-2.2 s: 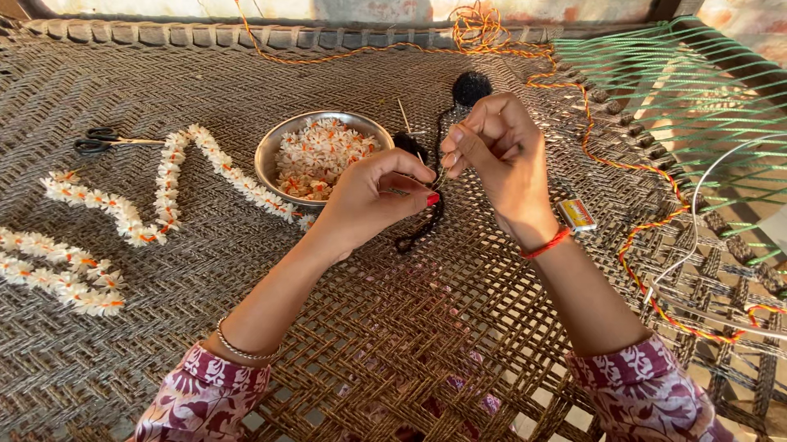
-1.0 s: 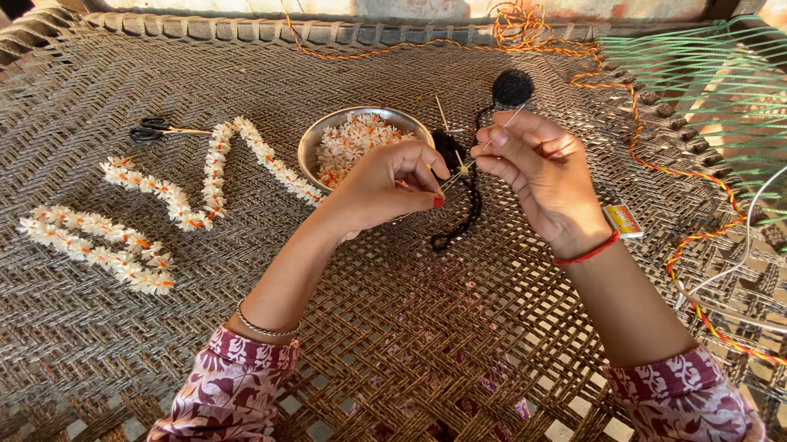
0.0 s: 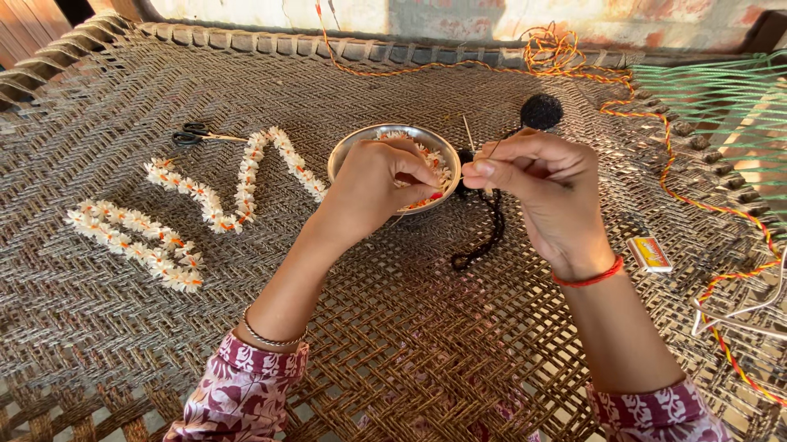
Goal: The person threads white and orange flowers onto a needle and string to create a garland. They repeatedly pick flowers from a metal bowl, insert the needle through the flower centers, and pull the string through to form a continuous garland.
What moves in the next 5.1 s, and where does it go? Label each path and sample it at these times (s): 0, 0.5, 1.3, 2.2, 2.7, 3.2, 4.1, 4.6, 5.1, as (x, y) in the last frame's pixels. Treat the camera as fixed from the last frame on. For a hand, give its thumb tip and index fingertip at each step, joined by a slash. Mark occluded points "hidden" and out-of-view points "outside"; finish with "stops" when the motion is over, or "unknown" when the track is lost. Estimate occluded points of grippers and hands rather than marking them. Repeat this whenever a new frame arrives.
sewing needle with thread: (498, 144) (524, 129) (522, 133) (481, 181) (487, 179) (479, 170) (477, 170) (469, 176) (471, 173)
white and orange flower: hidden hidden hidden hidden hidden (455, 125) (453, 126) (464, 130) (468, 136)
left hand: (433, 195)/(436, 182) (439, 171)/(445, 165) (448, 196)/(429, 195) (393, 182)/(399, 170) (428, 171)/(427, 168) (438, 138)/(441, 130) (446, 143)/(464, 137) (454, 144)/(478, 139) (462, 152)/(481, 144)
right hand: (488, 165)/(488, 155) (522, 143)/(523, 126) (519, 150)/(519, 134) (487, 185)/(481, 174) (491, 181)/(486, 173) (483, 177)/(481, 167) (486, 175)/(484, 161) (476, 183)/(474, 172) (476, 181)/(474, 169)

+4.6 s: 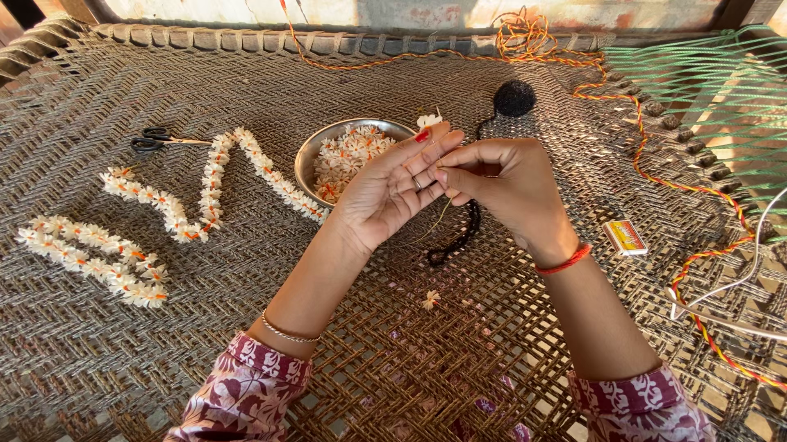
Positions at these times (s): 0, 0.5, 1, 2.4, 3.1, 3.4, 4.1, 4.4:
sewing needle with thread: (437, 168) (438, 166) (444, 155) (482, 132) (529, 91) (511, 97) (502, 114) (497, 116)
white and orange flower: (429, 122) (434, 128) (435, 131) (447, 168) (373, 206) (349, 215) (324, 218) (329, 217)
left hand: (419, 136)/(444, 130) (428, 144)/(448, 135) (428, 150)/(441, 143) (439, 182)/(442, 175) (362, 215)/(366, 209) (332, 222)/(342, 211) (333, 215)/(343, 210) (325, 217)/(343, 210)
right hand: (444, 175)/(441, 164) (444, 173)/(441, 161) (448, 162)/(453, 147) (502, 113)/(490, 121) (548, 88)/(529, 98) (524, 101)/(507, 107) (516, 112)/(496, 114) (506, 116)/(489, 120)

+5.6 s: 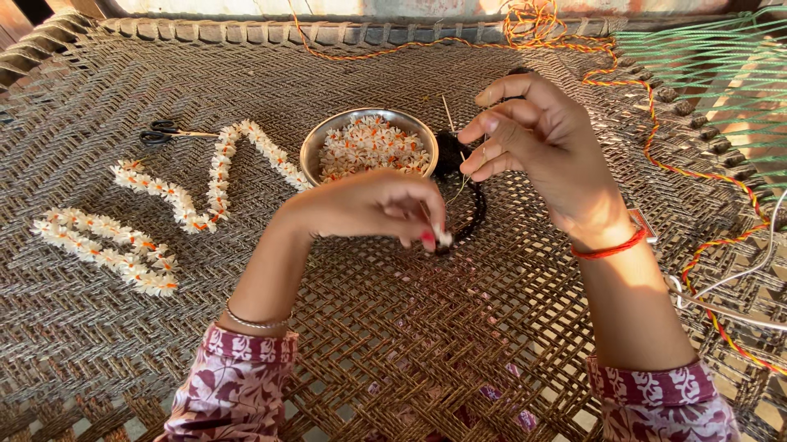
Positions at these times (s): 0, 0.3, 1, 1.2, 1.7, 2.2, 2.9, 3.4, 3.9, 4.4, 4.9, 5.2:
sewing needle with thread: (484, 125) (462, 137) (440, 148) (441, 145) (444, 144) (433, 156) (432, 131) (452, 139) (511, 87) (512, 86) (493, 108) (467, 124)
white and orange flower: (443, 238) (408, 135) (430, 125) (436, 123) (443, 139) (437, 136) (444, 152) (449, 166) (412, 203) (362, 225) stops
left hand: (428, 230)/(435, 230) (393, 141)/(401, 127) (412, 132)/(426, 111) (414, 133)/(428, 111) (428, 150)/(442, 131) (414, 133)/(426, 128) (438, 150)/(442, 150) (441, 165)/(448, 154) (414, 201)/(415, 197) (369, 223)/(371, 218) (378, 215)/(387, 201) (394, 177)/(401, 170)
right hand: (493, 119)/(483, 103) (474, 146)/(455, 122) (443, 159)/(437, 151) (446, 156)/(439, 148) (449, 153)/(449, 143) (441, 166)/(449, 147) (453, 146)/(451, 128) (454, 139)/(446, 136) (522, 88)/(510, 92) (521, 93)/(502, 90) (501, 118)/(485, 113) (477, 124)/(465, 124)

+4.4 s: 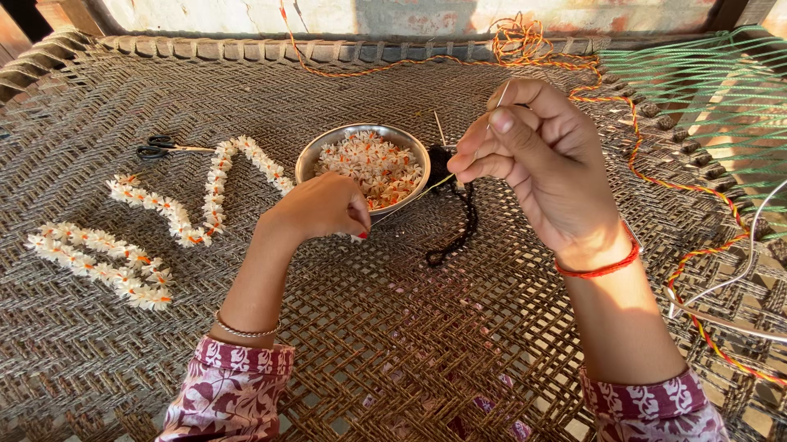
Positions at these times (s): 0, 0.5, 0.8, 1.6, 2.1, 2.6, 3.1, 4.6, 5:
sewing needle with thread: (498, 104) (481, 125) (456, 140) (459, 143) (442, 155) (441, 149) (441, 148) (439, 139) (428, 153)
white and orange flower: hidden hidden hidden hidden (409, 132) (419, 143) (420, 143) (430, 148) (431, 165)
left hand: (363, 234)/(365, 229) (372, 226)/(381, 212) (388, 189)/(395, 182) (388, 169)/(395, 160) (395, 140)/(401, 134) (404, 144)/(406, 133) (404, 146)/(406, 135) (416, 153)/(428, 131) (424, 156)/(430, 136)
right hand: (507, 111)/(489, 108) (488, 134)/(473, 130) (467, 140)/(455, 140) (469, 144)/(456, 144) (450, 161)/(444, 149) (458, 155)/(450, 143) (457, 154)/(450, 141) (450, 149)/(452, 130) (433, 156)/(434, 148)

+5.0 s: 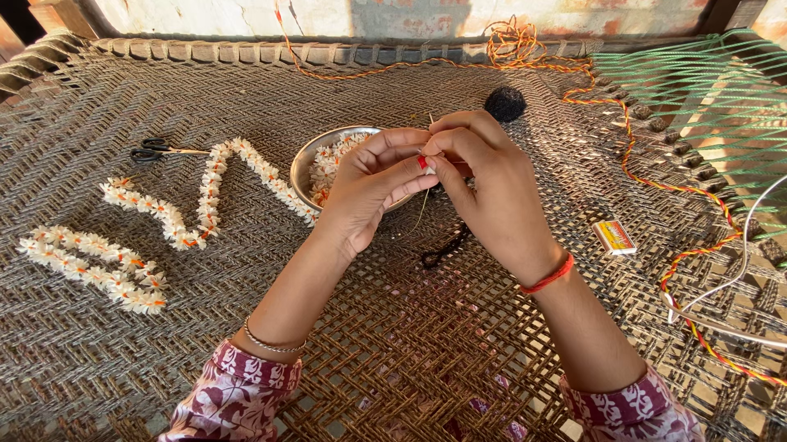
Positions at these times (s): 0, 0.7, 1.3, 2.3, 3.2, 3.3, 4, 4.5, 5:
sewing needle with thread: (424, 153) (447, 157) (443, 182) (455, 147) (441, 158) stops
white and orange flower: (428, 166) (403, 222) (356, 240) (359, 254) (359, 254) (359, 254) (359, 254) (359, 254) hidden
white and orange flower: hidden hidden hidden (400, 151) (427, 150) (426, 150) (428, 151) (430, 152) (426, 144)
left hand: (421, 157)/(426, 137) (402, 214)/(411, 202) (370, 227)/(385, 212) (382, 153)/(388, 150) (410, 160)/(415, 146) (410, 160)/(416, 146) (413, 161)/(420, 146) (415, 159)/(423, 145) (406, 150)/(416, 142)
right hand: (429, 157)/(430, 148) (460, 152)/(453, 144) (455, 173)/(446, 171) (461, 151)/(451, 144) (450, 160)/(444, 150) (450, 161)/(444, 152) (448, 160)/(444, 152) (451, 161)/(446, 152) (452, 161)/(450, 149)

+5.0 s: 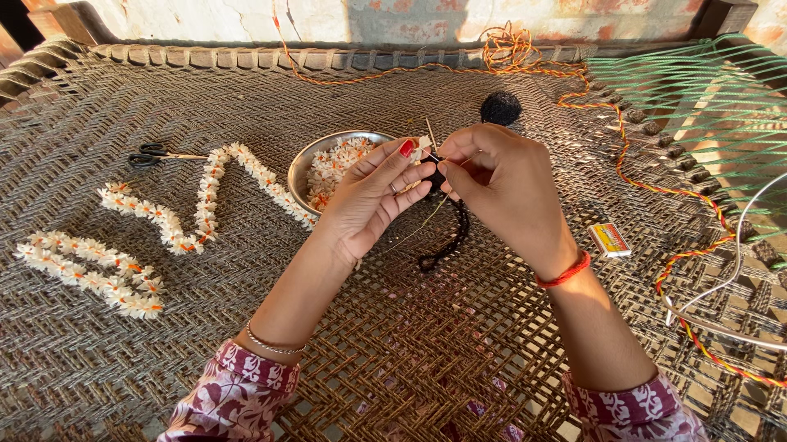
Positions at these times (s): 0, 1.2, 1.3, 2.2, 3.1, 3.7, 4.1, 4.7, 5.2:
sewing needle with thread: (434, 157) (426, 174) (424, 175) (434, 174) (456, 149) (451, 169) (455, 166) (449, 171) (455, 162)
white and orange flower: (421, 147) (422, 157) (421, 161) (438, 189) (386, 233) (347, 231) (356, 246) stops
left hand: (401, 152)/(411, 145) (402, 155)/(412, 146) (405, 158)/(415, 150) (433, 186)/(435, 179) (389, 234)/(389, 231) (355, 225)/(362, 219) (333, 185)/(335, 179) (347, 206)/(347, 199) (344, 147)/(351, 139)
right hand: (445, 163)/(443, 152) (432, 184)/(438, 160) (429, 186)/(437, 165) (439, 179)/(437, 167) (469, 140)/(458, 143) (459, 165)/(454, 168) (464, 162)/(457, 165) (457, 167)/(452, 172) (463, 155)/(458, 158)

